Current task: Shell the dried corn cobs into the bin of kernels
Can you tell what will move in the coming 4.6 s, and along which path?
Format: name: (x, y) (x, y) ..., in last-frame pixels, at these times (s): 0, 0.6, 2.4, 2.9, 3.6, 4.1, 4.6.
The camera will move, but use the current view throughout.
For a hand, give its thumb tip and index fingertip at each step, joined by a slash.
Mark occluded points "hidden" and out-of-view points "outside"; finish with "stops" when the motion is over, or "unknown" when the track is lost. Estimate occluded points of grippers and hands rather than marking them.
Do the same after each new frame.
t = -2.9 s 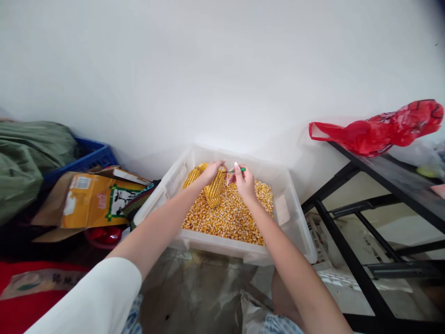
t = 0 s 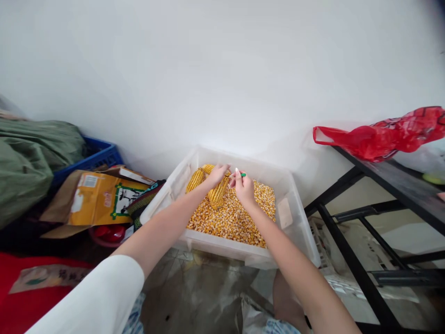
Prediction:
right hand: (238, 173)/(232, 177) (248, 167)/(241, 174) (241, 172)/(236, 177) (234, 177)/(230, 180) stops

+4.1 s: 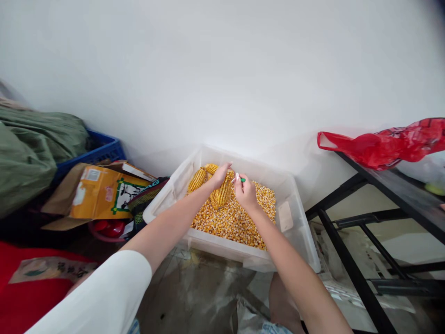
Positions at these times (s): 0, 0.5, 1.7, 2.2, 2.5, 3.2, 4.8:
green-handled screwdriver: (240, 179) (240, 179) (251, 173) (244, 175) (247, 174) (235, 179) (235, 182)
right hand: (237, 179)/(234, 182) (238, 179)/(234, 181) (254, 169)/(246, 174) (244, 173)/(239, 178) (247, 172)/(240, 175) (235, 181)/(232, 178) (235, 181)/(229, 187)

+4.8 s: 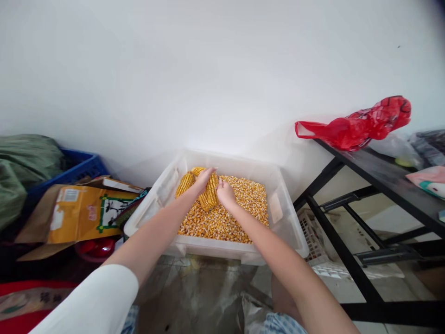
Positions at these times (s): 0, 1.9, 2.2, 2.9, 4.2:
right hand: (220, 181)/(215, 188) (225, 176)/(223, 185) (224, 178)/(223, 186) (220, 184)/(220, 191) (219, 186)/(220, 193)

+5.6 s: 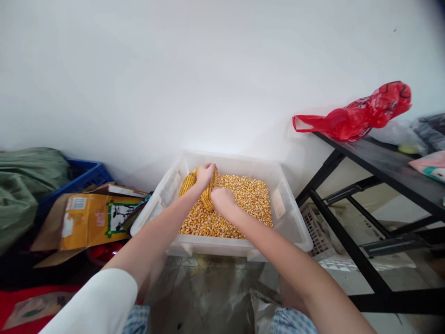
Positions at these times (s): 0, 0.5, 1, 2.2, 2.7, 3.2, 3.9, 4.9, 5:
right hand: (216, 197)/(215, 196) (216, 195)/(214, 197) (217, 194)/(218, 195) (223, 195)/(226, 197) (225, 197)/(229, 200) (218, 194)/(223, 199) (214, 194)/(219, 199) (220, 192)/(222, 194) (224, 195)/(225, 197)

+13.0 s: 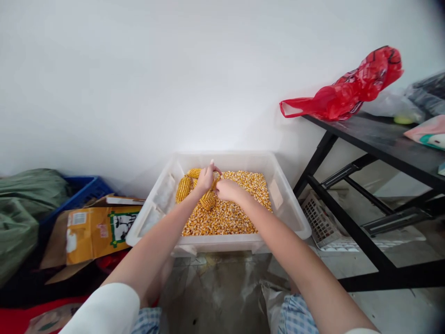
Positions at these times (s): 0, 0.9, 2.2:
dried yellow corn cob: (210, 194) (205, 186) hidden
green-handled screwdriver: hidden (218, 173) (208, 183)
left hand: (211, 162)/(222, 175) (199, 159)/(212, 169) unknown
right hand: (217, 192)/(218, 193) (212, 171)/(214, 177) (207, 183)/(211, 185)

